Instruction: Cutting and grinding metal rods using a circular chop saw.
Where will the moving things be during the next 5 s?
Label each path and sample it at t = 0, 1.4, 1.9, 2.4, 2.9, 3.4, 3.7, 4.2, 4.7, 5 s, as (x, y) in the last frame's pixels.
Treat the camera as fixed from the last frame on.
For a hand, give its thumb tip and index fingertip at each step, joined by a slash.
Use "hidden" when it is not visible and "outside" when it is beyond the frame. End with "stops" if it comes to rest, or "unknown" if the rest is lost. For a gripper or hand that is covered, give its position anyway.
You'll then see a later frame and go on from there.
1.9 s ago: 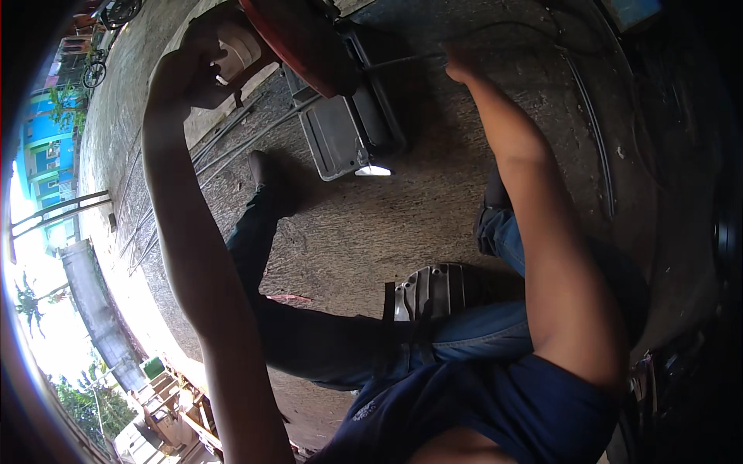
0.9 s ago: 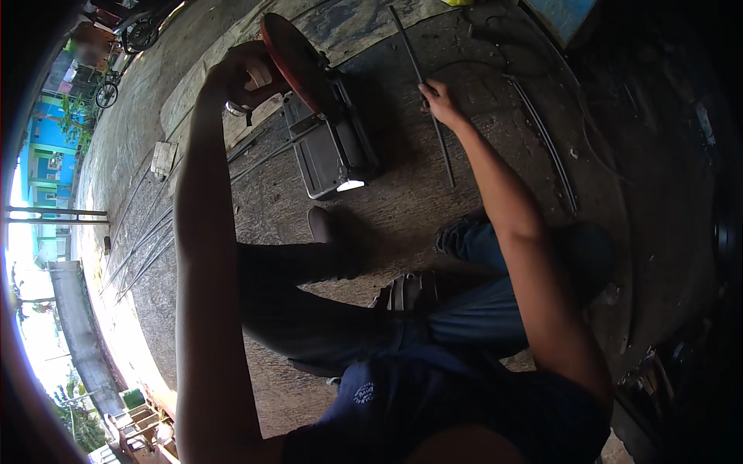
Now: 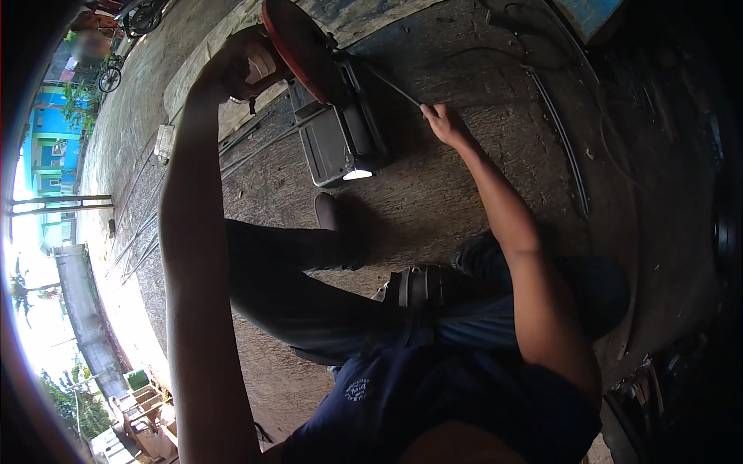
short metal rod: (437, 118) (444, 142) (441, 142) (441, 143) (440, 143) (445, 146) (444, 147) (444, 149) (437, 149) (438, 151)
left hand: (237, 47)/(242, 54) (245, 43)/(246, 52) (244, 46)/(247, 53) (240, 45)/(246, 50) (252, 53)/(254, 57) (274, 51)/(271, 50) (244, 46)/(249, 54) (248, 47)/(253, 54) (238, 48)/(243, 53) (267, 50)/(266, 43)
right hand: (422, 106)/(431, 116) (405, 119)/(415, 127) (401, 118)/(413, 127) (401, 119)/(415, 129) (402, 121)/(413, 131) (407, 123)/(420, 132) (405, 124)/(418, 133) (407, 124)/(420, 135) (402, 124)/(412, 140) (404, 126)/(415, 141)

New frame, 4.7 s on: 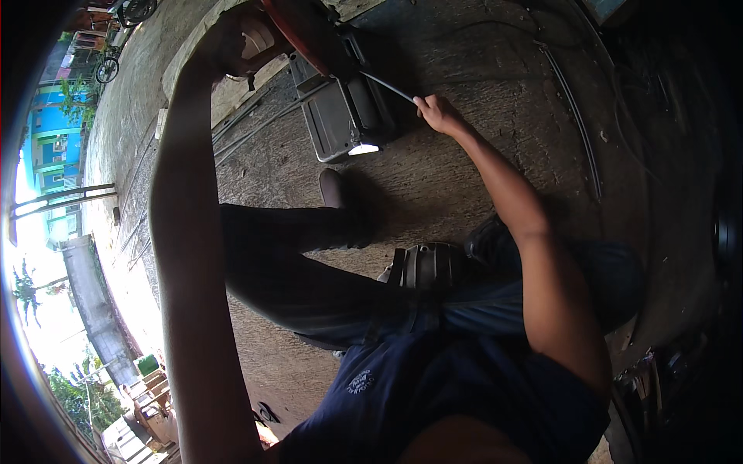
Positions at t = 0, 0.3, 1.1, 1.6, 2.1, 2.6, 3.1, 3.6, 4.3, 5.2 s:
chop saw with red blade guard: (308, 35) (317, 35) (327, 33) (316, 34) (317, 34) (323, 35) (320, 33) stops
short metal rod: (449, 124) (450, 126) (457, 128) (451, 126) (455, 125) (460, 123) (461, 119) (453, 125) (456, 124) (462, 113)
left hand: (238, 21)/(243, 27) (268, 22)/(267, 16) (276, 27)/(279, 18) (264, 34)/(276, 16) (268, 24)/(271, 17) (277, 20)/(277, 14) (267, 20)/(272, 14) (266, 20)/(271, 20) (263, 17)/(272, 20) (258, 19)/(263, 23)
right hand: (413, 97)/(423, 114) (415, 99)/(427, 115) (422, 101)/(433, 112) (415, 100)/(428, 112) (418, 100)/(432, 109) (422, 99)/(433, 106) (422, 98)/(432, 103) (414, 97)/(428, 108) (419, 97)/(432, 109) (425, 96)/(435, 102)

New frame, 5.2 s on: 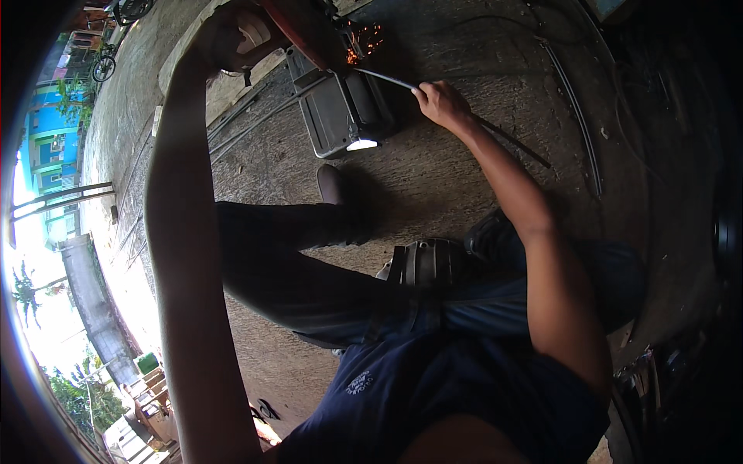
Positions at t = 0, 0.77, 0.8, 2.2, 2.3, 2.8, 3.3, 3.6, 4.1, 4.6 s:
left hand: (244, 16)/(250, 20) (236, 15)/(242, 21) (235, 15)/(241, 21) (229, 16)/(238, 24) (230, 16)/(238, 24) (230, 16)/(237, 23) (225, 18)/(230, 25) (231, 15)/(237, 19) stops

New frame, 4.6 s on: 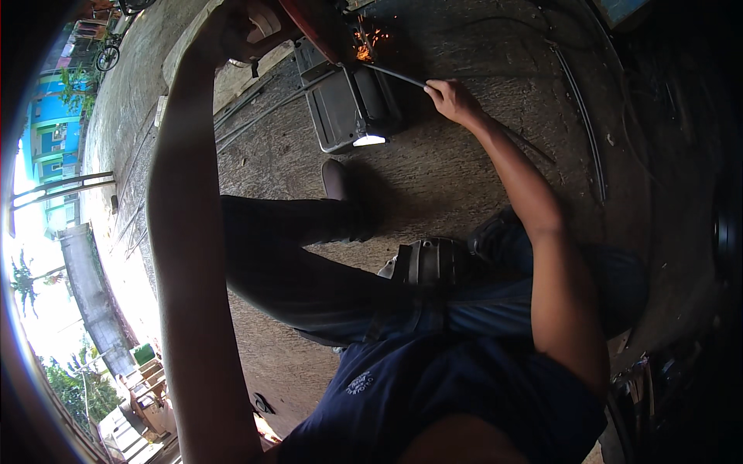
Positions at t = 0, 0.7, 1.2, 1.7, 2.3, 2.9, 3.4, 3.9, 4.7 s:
short metal rod: (462, 103) (466, 97) (463, 97) (467, 90) (472, 87) (481, 74) (467, 64) (440, 39) (437, 39)
left hand: (239, 5)/(246, 9) (238, 8)/(244, 9) (236, 8)/(243, 11) (235, 6)/(241, 12) (236, 7)/(242, 13) outside (239, 5)/(246, 10) (227, 11)/(238, 16) (233, 12)/(241, 15)
right hand: (425, 87)/(428, 85) (426, 84)/(428, 77) (425, 85)/(425, 77) (429, 81)/(427, 74) (431, 78)/(428, 72) (454, 60)/(453, 56) (450, 59)/(460, 70) (414, 37)/(430, 32) (411, 44)/(425, 36)

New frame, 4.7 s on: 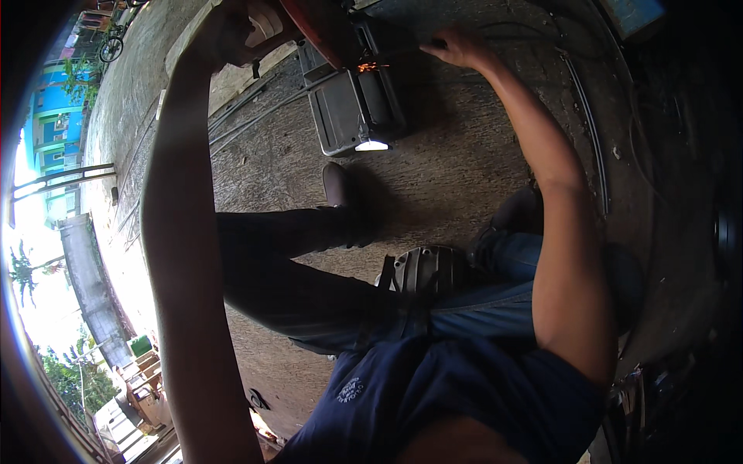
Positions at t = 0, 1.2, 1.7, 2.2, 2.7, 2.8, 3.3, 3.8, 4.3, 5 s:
short metal rod: (450, 44) (525, 131) (507, 128) (487, 105) (463, 93) (457, 94) (455, 107) (455, 107) stops
left hand: (240, 7)/(249, 10) (237, 4)/(245, 12) outside outside/(248, 16) (245, 1)/(254, 8) (243, 2)/(252, 6) (242, 6)/(250, 4) (241, 7)/(248, 10) (243, 6)/(251, 10) (235, 6)/(247, 10)
right hand: (424, 48)/(438, 41) (544, 127)/(555, 134) (498, 129)/(498, 124) (459, 95)/(464, 90) (437, 75)/(443, 84) (434, 76)/(440, 86) (418, 83)/(428, 96) (418, 86)/(427, 94) (418, 88)/(426, 84) (419, 84)/(424, 85)

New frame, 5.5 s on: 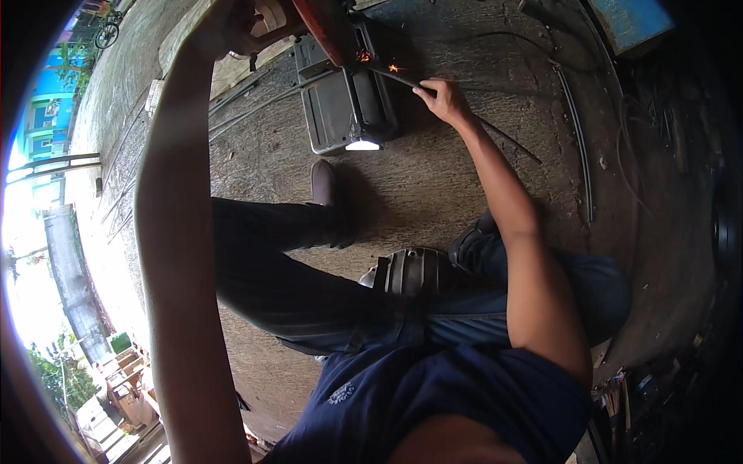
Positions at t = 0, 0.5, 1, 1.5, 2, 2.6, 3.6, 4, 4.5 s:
short metal rod: (456, 104) (465, 105) (459, 97) (454, 99) (443, 103) (440, 111) (447, 112) stops
left hand: outside/(252, 3) outside outside outside outside outside outside outside outside
right hand: (417, 89)/(423, 84) (418, 87)/(424, 82) (430, 79)/(434, 78) (425, 82)/(428, 84) (418, 85)/(420, 85) (406, 91)/(410, 94) (411, 92)/(412, 84) stops

